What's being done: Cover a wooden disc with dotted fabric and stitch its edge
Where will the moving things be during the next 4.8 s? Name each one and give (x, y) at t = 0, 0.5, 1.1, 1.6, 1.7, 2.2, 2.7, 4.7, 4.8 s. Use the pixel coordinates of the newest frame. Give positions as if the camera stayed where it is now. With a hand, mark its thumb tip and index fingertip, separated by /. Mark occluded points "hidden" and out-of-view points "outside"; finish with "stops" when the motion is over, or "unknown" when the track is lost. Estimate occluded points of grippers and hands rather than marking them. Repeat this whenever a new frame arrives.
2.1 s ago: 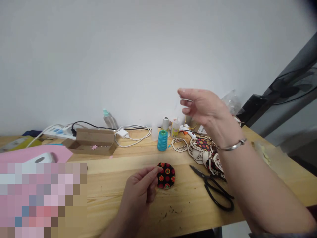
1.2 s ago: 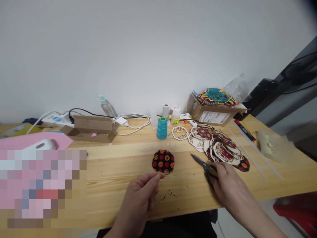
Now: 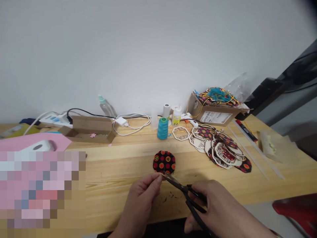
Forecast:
black scissors: (188, 194) (184, 192) (205, 212) (210, 173) (216, 179) stops
left hand: (163, 176)/(166, 182) (168, 181)/(173, 178) (155, 169)/(158, 169) (142, 163)/(163, 168) (144, 166)/(165, 169) (163, 178)/(169, 172) (162, 183)/(164, 196) (152, 173)/(156, 174) (154, 172)/(157, 171)
right hand: (189, 221)/(194, 213) (183, 210)/(189, 210) (215, 228)/(216, 224) (212, 178)/(208, 171) (194, 178)/(190, 173) (167, 178)/(168, 185) (171, 170)/(172, 176) (237, 91)/(234, 110) (179, 150)/(182, 160)

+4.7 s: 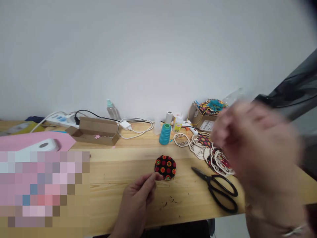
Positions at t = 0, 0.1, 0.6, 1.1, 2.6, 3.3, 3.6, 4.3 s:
sewing needle with thread: hidden hidden (166, 180) (165, 181) (169, 177) (169, 178) (171, 179) (174, 176)
left hand: (156, 175)/(160, 177) (158, 175)/(161, 174) (167, 180)/(170, 175) (167, 179)/(170, 174) (166, 177)/(170, 182) (171, 181)/(174, 192) (172, 181)/(173, 191) (164, 177)/(169, 174)
right hand: (234, 108)/(232, 122) (184, 154)/(186, 163) (171, 184)/(166, 188) (169, 189)/(165, 193) (174, 174)/(172, 179) (170, 173)/(170, 177) (175, 169)/(169, 172) (198, 159)/(197, 167)

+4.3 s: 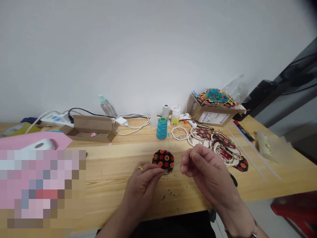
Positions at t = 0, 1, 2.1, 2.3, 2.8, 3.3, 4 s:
black scissors: (233, 181) (233, 181) (233, 181) (233, 181) (208, 172) (197, 190) (184, 200)
sewing needle with thread: (168, 171) (162, 174) (159, 175) (151, 175) (155, 174) (159, 177) (160, 182)
left hand: (159, 172)/(165, 168) (165, 175)/(166, 179) (158, 177)/(161, 181) (151, 175)/(154, 177) (154, 174)/(158, 177) (158, 175)/(162, 178) (162, 182)/(167, 189)
right hand: (191, 152)/(191, 161) outside (181, 176)/(169, 172) (179, 176)/(167, 168) (224, 182)/(212, 170) (204, 203)/(194, 188) (190, 224)/(190, 221)

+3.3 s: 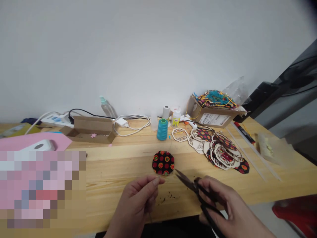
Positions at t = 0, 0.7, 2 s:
black scissors: (199, 193) (187, 203) (202, 193)
sewing needle with thread: (159, 178) (161, 184) (150, 171)
left hand: (159, 177)/(163, 180) (163, 184)/(167, 191) (149, 170)/(152, 172)
right hand: (205, 206)/(195, 190) (192, 228)/(191, 225) (214, 204)/(210, 200)

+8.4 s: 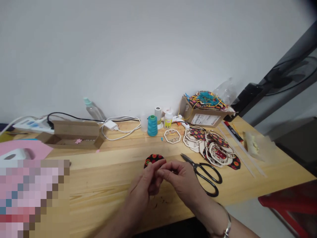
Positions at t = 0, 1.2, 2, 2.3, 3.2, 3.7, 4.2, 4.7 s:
sewing needle with thread: hidden (156, 182) (149, 173) (151, 178) (156, 182) (144, 174) (147, 175) (143, 178)
left hand: (155, 163)/(165, 161) (158, 184)/(161, 189) (150, 174)/(156, 175) (154, 179)/(158, 183) (155, 187)/(154, 207) (146, 178)/(148, 187) (149, 180)/(149, 194) (144, 181)/(145, 196)
right hand: (158, 171)/(157, 178) (162, 230)/(162, 237) outside (167, 205)/(166, 213) (165, 170)/(164, 175) (164, 174)/(163, 179) (170, 145)/(173, 152) (161, 170)/(160, 174)

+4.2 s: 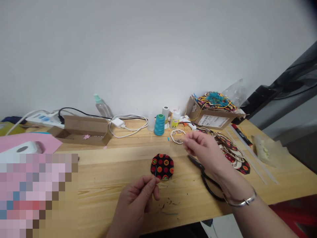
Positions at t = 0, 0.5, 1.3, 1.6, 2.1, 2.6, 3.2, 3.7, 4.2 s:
sewing needle with thread: (156, 173) (152, 176) (154, 177) (153, 178) (171, 187) (162, 182) (162, 185) (167, 179) (165, 183)
left hand: (158, 179)/(158, 193) (153, 179)/(154, 194) (155, 180)/(155, 193) (153, 180)/(156, 190) (149, 175)/(155, 176) (163, 183)/(165, 191) (159, 179)/(161, 183) (164, 186)/(167, 187) (164, 182)/(166, 178)
right hand: (180, 143)/(183, 151) (167, 170)/(166, 173) (196, 62)/(202, 71) unknown

